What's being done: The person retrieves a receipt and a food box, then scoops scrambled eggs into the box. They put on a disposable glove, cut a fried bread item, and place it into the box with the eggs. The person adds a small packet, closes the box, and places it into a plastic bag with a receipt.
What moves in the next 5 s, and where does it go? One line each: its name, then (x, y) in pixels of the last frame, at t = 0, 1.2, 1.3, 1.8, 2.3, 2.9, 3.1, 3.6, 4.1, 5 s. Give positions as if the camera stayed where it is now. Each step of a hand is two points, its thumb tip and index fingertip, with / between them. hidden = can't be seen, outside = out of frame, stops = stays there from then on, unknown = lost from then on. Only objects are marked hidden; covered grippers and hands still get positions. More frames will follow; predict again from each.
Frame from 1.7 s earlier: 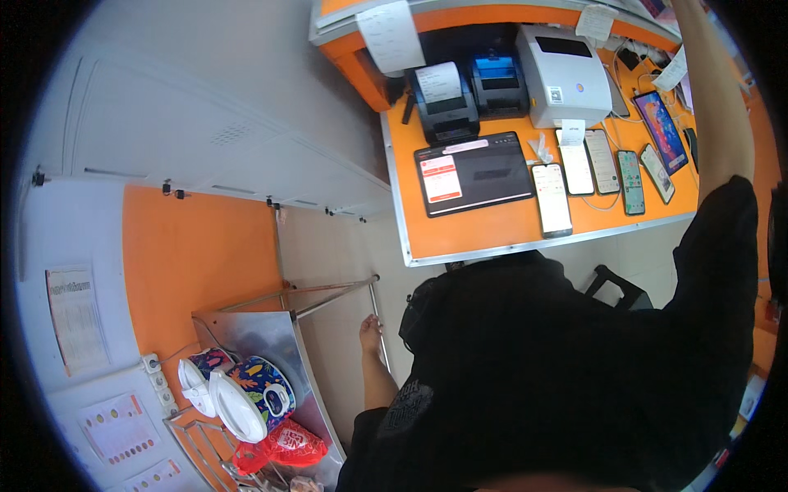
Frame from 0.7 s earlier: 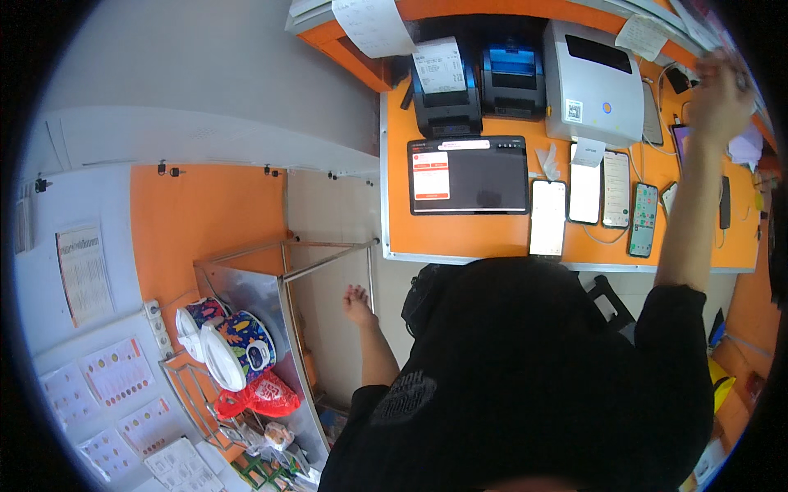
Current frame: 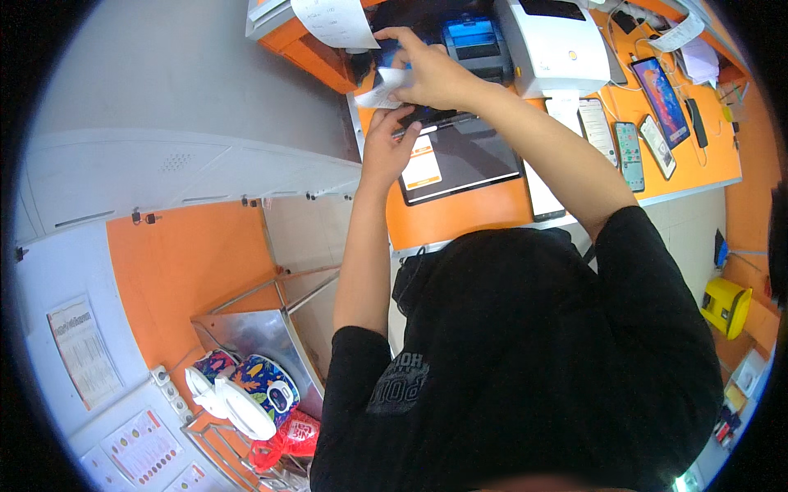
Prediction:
long white receipt: (385, 89) (459, 188) (439, 192) (445, 275) (456, 382) (465, 465) (472, 479) outside outside outside
small white label: (564, 103) (555, 103) (554, 105) (530, 147) (471, 372) (470, 460) (473, 475) outside outside outside
left hand: (418, 125)/(410, 108) (454, 186)/(450, 179) (436, 191)/(433, 183) (405, 286)/(421, 247) (435, 405)/(442, 370) (465, 468)/(462, 461) (472, 479)/(471, 476) outside outside outside
right hand: (394, 97)/(381, 38) (562, 105)/(567, 101) (558, 101)/(559, 106) (530, 136)/(524, 134) (472, 362)/(463, 357) (472, 449)/(469, 447) (473, 466)/(469, 463) outside outside outside

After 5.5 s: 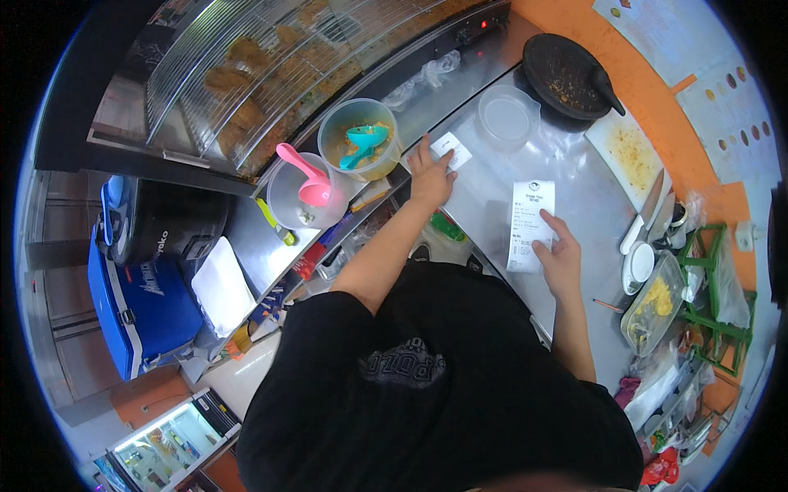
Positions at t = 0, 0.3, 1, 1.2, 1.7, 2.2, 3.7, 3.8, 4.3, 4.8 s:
long white receipt: (531, 225) (517, 208) (522, 187) (517, 176) (502, 175) (499, 178) (495, 163) stops
small white label: (451, 151) (456, 150) (258, 285) stops
left hand: (453, 176)/(452, 152) (456, 180)/(454, 159) (491, 206)/(501, 188) (481, 189)/(494, 171) (474, 200)/(489, 179) (480, 222)/(489, 197) (360, 462)/(364, 462) (353, 457)/(355, 458) (303, 435)/(302, 432) (235, 381)/(197, 350)
right hand: (535, 246)/(539, 214) (516, 219)/(530, 194) (527, 238)/(531, 220) (522, 222)/(528, 201) (520, 159)/(516, 142) (537, 170)/(538, 162) (299, 263)/(301, 247) (302, 261)/(304, 246) (308, 278)/(311, 264) (217, 360)/(213, 347)

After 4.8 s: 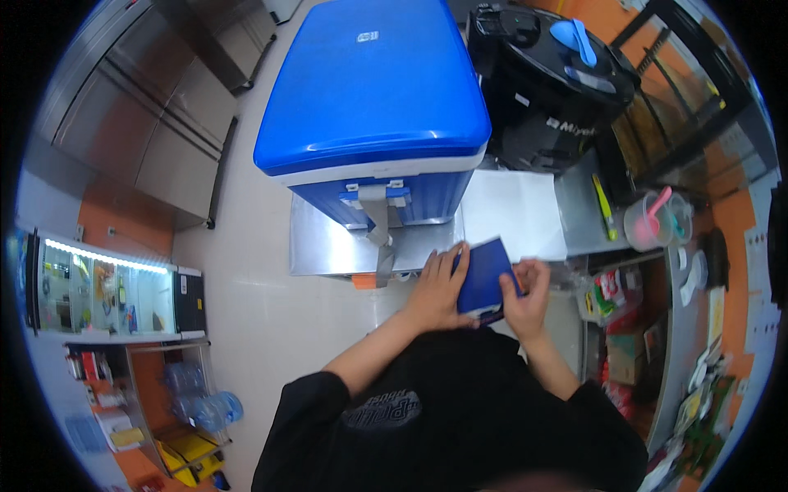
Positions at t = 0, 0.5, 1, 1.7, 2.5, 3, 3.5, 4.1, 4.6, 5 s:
navy cardboard food box: (486, 279) (486, 272) (536, 246) (512, 209) (512, 185) hidden hidden (524, 208) stops
blue cooler lid: (372, 86) (372, 86) (372, 86) (383, 65) (203, 43) (170, 82) (174, 88) (194, 47) (377, 12) (366, 40)
white wrapped rice portion: hidden hidden hidden hidden (394, 100) (394, 100) (400, 109) outside (628, 245) (592, 388)
left hand: (473, 319)/(464, 246) (454, 270)/(455, 243) (478, 281)/(476, 248) (449, 169)/(481, 146) (187, 31)/outside (128, 72)/(100, 28) (111, 102)/(74, 78) unknown
right hand: (505, 279)/(522, 262) (484, 288)/(479, 269) (485, 286)/(501, 261) (498, 249)/(510, 237) (507, 182)/(518, 173) (380, 75)/(387, 62) (394, 127)/(396, 108) outside (638, 262)/(631, 213) (580, 395)/(594, 370)

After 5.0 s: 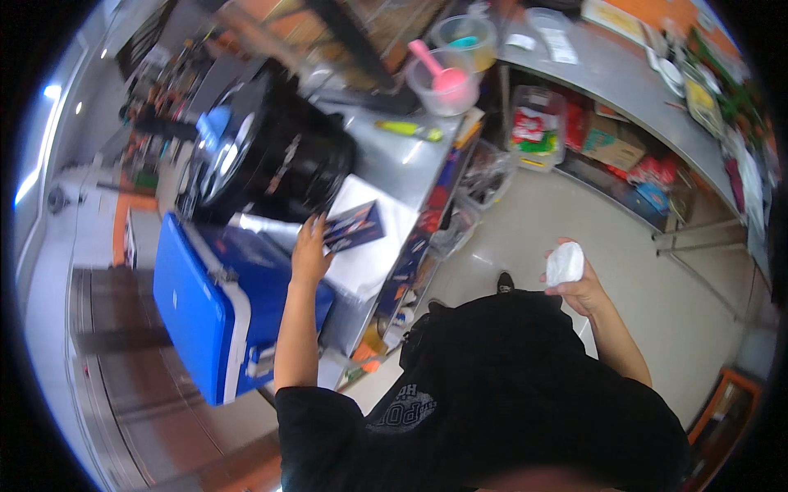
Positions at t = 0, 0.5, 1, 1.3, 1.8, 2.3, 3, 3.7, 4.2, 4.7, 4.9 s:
navy cardboard food box: (352, 228) (487, 177) (628, 67) (641, 73) (634, 80) (636, 94) (630, 84) stops
white wrapped rice portion: (565, 264) (616, 196) (621, 105) (638, 106) (633, 103) (628, 100) (624, 84) stops
dark measuring scoop: hidden hidden hidden hidden hidden hidden hidden (708, 138) (696, 106) (691, 97) (689, 98)
left hand: (332, 255)/(324, 220) (454, 187)/(443, 180) (614, 80)/(618, 72) (631, 80)/(635, 74) (631, 99)/(595, 80) (617, 100)/(599, 82) (609, 89)/(599, 74) (624, 75)/(612, 75) (685, 111)/(676, 103) (683, 114)/(678, 111) (683, 114)/(678, 110)
right hand: (559, 284)/(557, 240) (611, 226)/(603, 176) (620, 123)/(621, 94) (625, 109)/(640, 106) (628, 108)/(634, 104) (638, 104)/(637, 105) (641, 101)/(643, 94) (714, 149)/(713, 148) (699, 122)/(700, 127) (694, 119)/(692, 113) (695, 122)/(692, 117)

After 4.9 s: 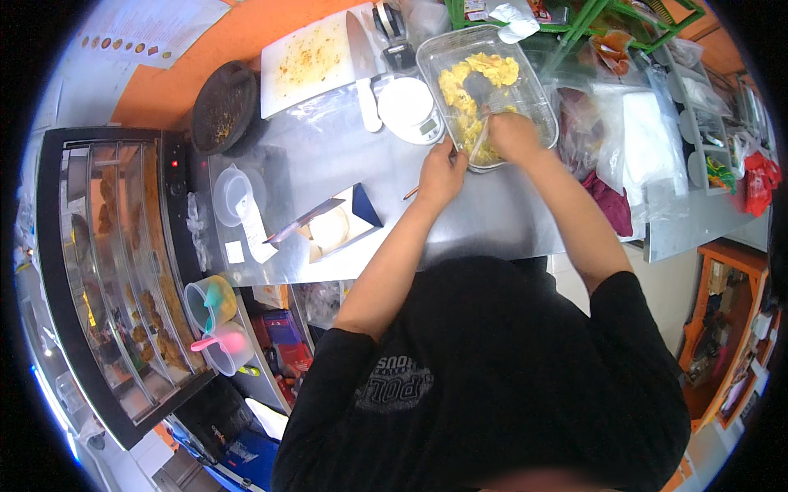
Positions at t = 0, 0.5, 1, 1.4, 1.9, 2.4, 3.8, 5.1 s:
dark measuring scoop: (478, 87) (489, 139) (485, 135) (505, 135) (481, 149) (468, 106) (479, 148) (515, 138)
portion of scrambled eggs: hidden hidden hidden hidden (471, 148) hidden (469, 143) (508, 134)
left hand: (463, 152)/(457, 142) (461, 151)/(454, 140) (463, 151)/(448, 137) (467, 164)/(460, 138) (467, 165)/(461, 141) (466, 165)/(454, 130) (470, 167)/(462, 141) (477, 174)/(471, 144)
right hand: (499, 130)/(495, 117) (522, 142)/(510, 137) (517, 142)/(498, 129) (546, 153)/(529, 142) (510, 152)/(503, 152) (496, 140)/(491, 132) (511, 156)/(506, 161) (546, 159)/(539, 153)

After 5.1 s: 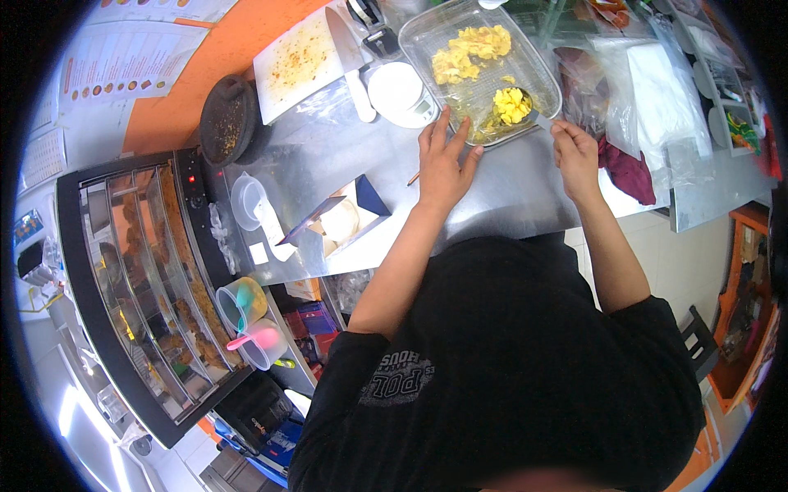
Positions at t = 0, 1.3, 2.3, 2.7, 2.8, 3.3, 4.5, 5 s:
navy cardboard food box: (342, 218) (362, 207) (365, 190) (367, 188) (368, 191) (363, 197) (356, 204) (351, 198)
dark measuring scoop: (517, 108) (430, 182) (322, 220) (326, 215) (331, 218) (483, 125) (524, 107) (511, 113)
portion of scrambled eggs: (511, 105) (433, 174) (331, 221) (335, 224) (335, 224) (334, 223) (325, 221) hidden
left hand: (480, 151)/(469, 121) (335, 242)/(319, 235) (336, 238)/(323, 222) (338, 235)/(328, 221) (340, 237)/(324, 221) (345, 235)/(311, 216) (346, 237)/(338, 224) (358, 221)/(337, 196)
right hand: (553, 126)/(545, 122) (468, 187)/(463, 183) (360, 234)/(336, 226) (362, 231)/(343, 225) (364, 231)/(352, 223) (515, 161)/(517, 149) (546, 113)/(545, 93) (522, 112)/(520, 92)

